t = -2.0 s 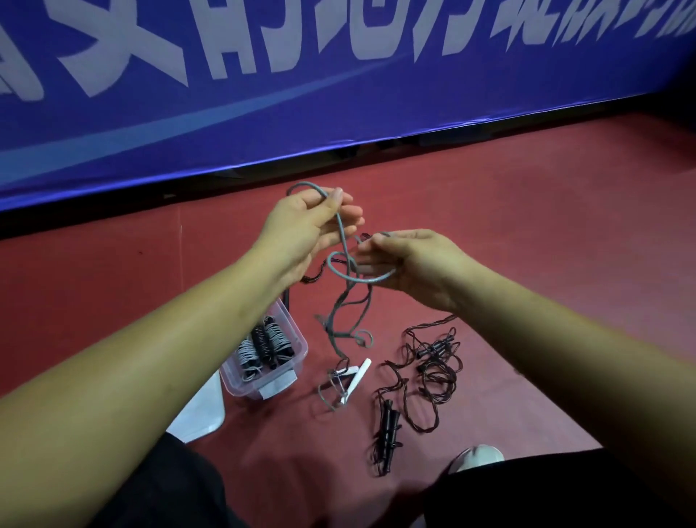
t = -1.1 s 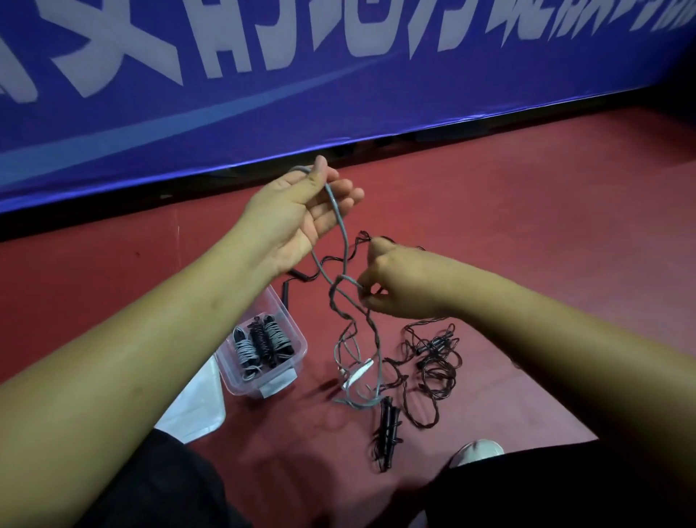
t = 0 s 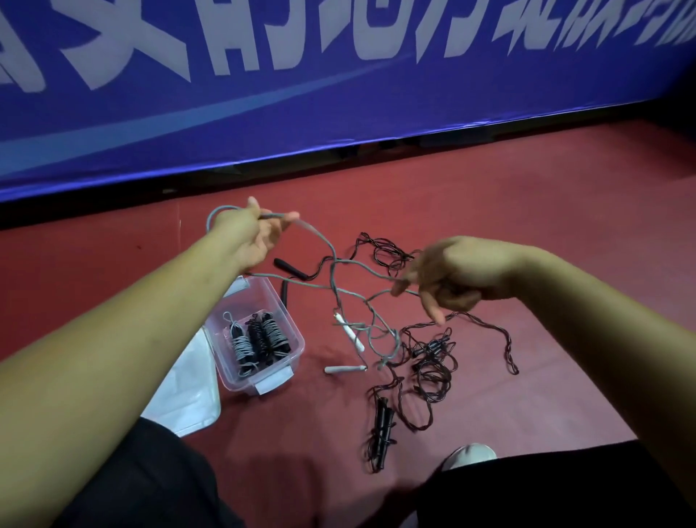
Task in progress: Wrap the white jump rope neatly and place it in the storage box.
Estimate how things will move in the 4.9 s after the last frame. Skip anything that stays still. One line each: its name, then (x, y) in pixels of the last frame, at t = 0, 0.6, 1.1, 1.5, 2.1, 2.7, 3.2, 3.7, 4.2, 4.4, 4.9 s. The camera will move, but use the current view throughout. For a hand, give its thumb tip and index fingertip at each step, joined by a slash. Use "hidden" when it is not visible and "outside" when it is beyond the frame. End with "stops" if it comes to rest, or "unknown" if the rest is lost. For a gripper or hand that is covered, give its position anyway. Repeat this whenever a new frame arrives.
white-handled jump rope with gray cord: (339, 299) (345, 302) (355, 306) (349, 301) (323, 309) (341, 300) (351, 303) (378, 303) (350, 332) (364, 314) (383, 310)
left hand: (252, 200)/(265, 213) (310, 200)/(315, 214) (334, 219)/(346, 231) (339, 227)/(349, 206) (350, 209)/(341, 194) (348, 197)/(351, 214) (347, 192)/(388, 217) (385, 235)/(399, 232) (281, 201)/(281, 219) (301, 257)/(312, 251) (370, 256)/(348, 285)
right hand: (414, 280)/(403, 299) (403, 292)/(395, 304) (408, 299)/(399, 301) (403, 330)/(391, 331) (346, 253)/(345, 254) (353, 251)/(368, 259) (368, 232)/(369, 257) (364, 259)/(360, 265) (415, 247)/(411, 248) (437, 205)/(434, 206) (421, 220)/(416, 228)

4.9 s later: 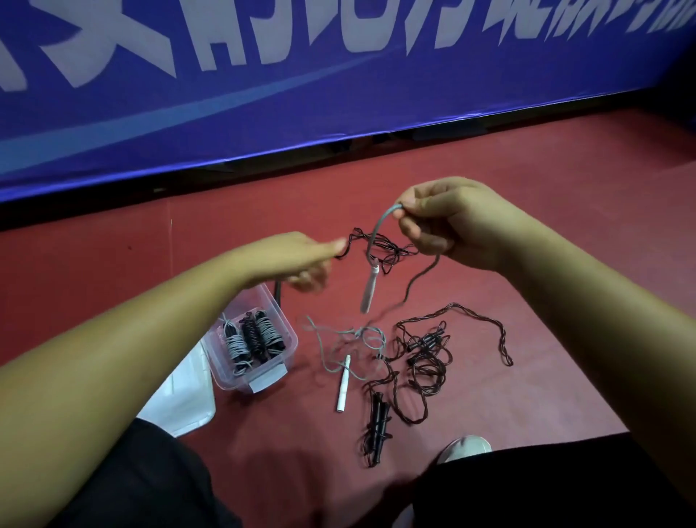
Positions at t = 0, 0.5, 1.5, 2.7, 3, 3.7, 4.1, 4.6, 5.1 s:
white-handled jump rope with gray cord: (370, 305) (360, 283) (333, 252) (317, 286) (326, 287) (313, 294) (300, 256) (310, 287) (280, 274)
left hand: (357, 251)/(336, 281) (353, 311)/(353, 315) (347, 241)/(354, 242) (273, 223)/(274, 221) (319, 236)/(311, 242) (263, 232)/(257, 237) (292, 203)/(276, 197) (291, 230)/(276, 223) (263, 180)/(248, 187)
right hand: (406, 213)/(401, 221) (469, 168)/(460, 174) (354, 246)/(361, 264) (347, 268)/(353, 275) (336, 248)/(345, 258) (356, 247)/(353, 253) (361, 249)/(367, 253) (359, 257)/(368, 266) (388, 264)/(395, 271)

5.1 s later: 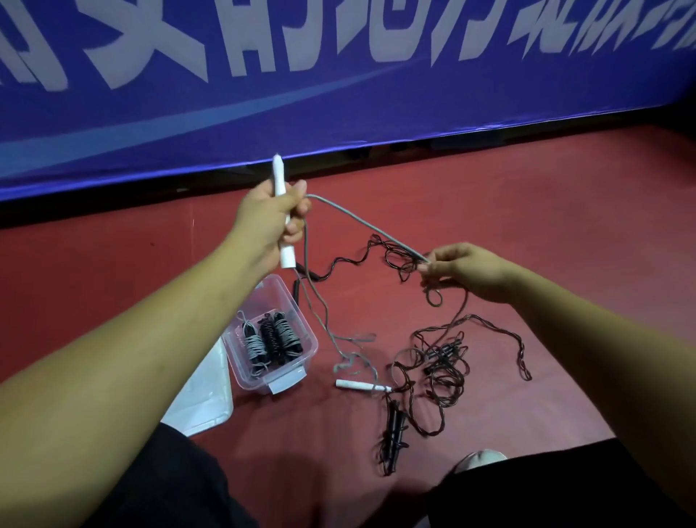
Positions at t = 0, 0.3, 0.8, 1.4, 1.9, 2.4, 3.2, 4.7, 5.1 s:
white-handled jump rope with gray cord: (315, 278) (358, 293) (331, 277) (333, 260) (348, 288) (335, 250) (339, 267) (359, 279) (359, 274)
left hand: (304, 186)/(291, 192) (346, 232)/(329, 225) (323, 209)/(311, 213) (293, 248)/(292, 249) (352, 226)/(348, 236) (282, 214)/(274, 225) (298, 194)/(299, 206) (378, 244)/(390, 258) (384, 245)/(391, 266)
right hand: (420, 272)/(427, 280) (378, 266)/(387, 280) (406, 260)/(414, 270) (429, 244)/(443, 261) (370, 242)/(390, 257) (417, 251)/(425, 265) (432, 275)/(436, 283) (387, 210)/(391, 214) (385, 209)/(374, 234)

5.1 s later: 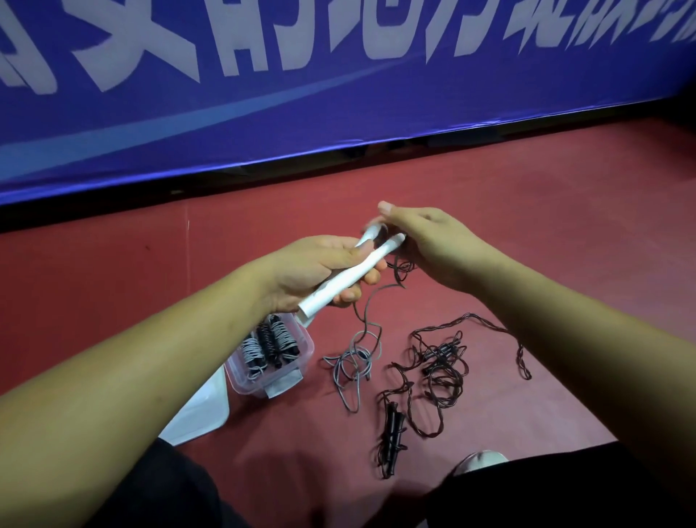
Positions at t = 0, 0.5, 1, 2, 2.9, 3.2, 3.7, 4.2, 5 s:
white-handled jump rope with gray cord: (350, 278) (371, 257) (379, 240) (294, 207) (296, 232) (352, 253) (381, 267) (361, 219) (330, 229)
left hand: (374, 248)/(383, 270) (373, 264)/(392, 267) (386, 257)/(398, 279) (294, 178)/(304, 170) (318, 233)/(310, 232) (364, 275)/(365, 282) (380, 300)/(366, 302) (365, 235)/(369, 255) (342, 244)/(337, 240)
right hand: (375, 211)/(365, 236) (401, 204)/(399, 214) (402, 175)/(411, 207) (333, 257)/(326, 277) (341, 284)/(328, 285) (379, 222)/(390, 239) (394, 236)/(410, 246) (406, 248)/(396, 256) (388, 258)/(384, 266)

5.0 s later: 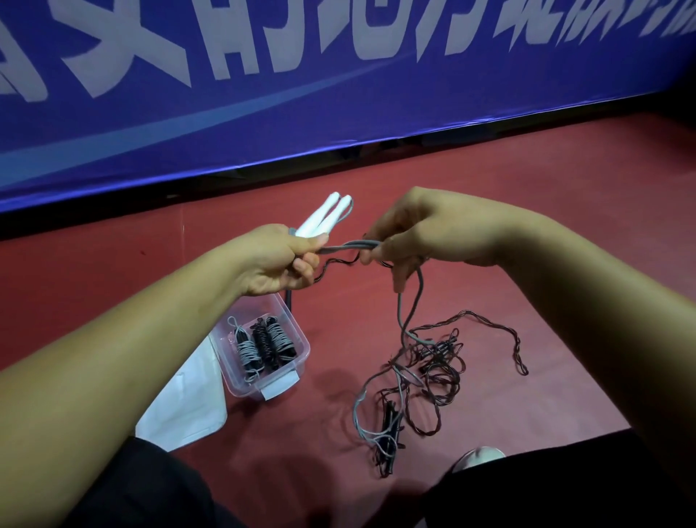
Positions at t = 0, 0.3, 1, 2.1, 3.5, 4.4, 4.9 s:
white-handled jump rope with gray cord: (318, 229) (336, 247) (384, 297) (314, 214) (339, 212) (313, 221) (372, 285)
left hand: (331, 244)/(326, 240) (343, 278)/(324, 276) (362, 316)/(360, 304) (326, 228)/(327, 226) (335, 219)/(342, 215) (316, 227)/(319, 235) (368, 304)/(350, 304)
right hand: (374, 256)/(372, 264) (382, 225)/(384, 240) (371, 252)/(380, 253) (375, 249)/(378, 261) (378, 244)/(374, 260) (380, 247)/(390, 258) (376, 235)/(379, 235)

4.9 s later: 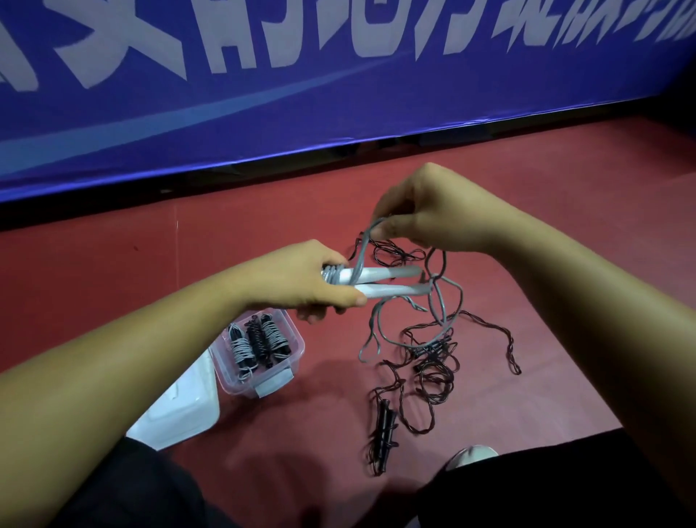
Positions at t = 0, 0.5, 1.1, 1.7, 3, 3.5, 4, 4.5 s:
white-handled jump rope with gray cord: (370, 283) (351, 218) (262, 193) (336, 275) (290, 205) (274, 229) (329, 309) (352, 294)
left hand: (365, 302)/(347, 302) (347, 233)/(348, 194) (267, 190)/(263, 198) (347, 295)/(312, 282) (296, 225)/(288, 211) (276, 246)/(260, 229) (335, 336)/(314, 308) (350, 317)/(331, 294)
right hand: (374, 232)/(377, 232) (370, 241)/(372, 256) (370, 249)/(373, 269) (368, 211)/(379, 236) (360, 265)/(351, 269) (347, 266)/(345, 283) (355, 234)/(364, 256) (386, 216)/(398, 237)

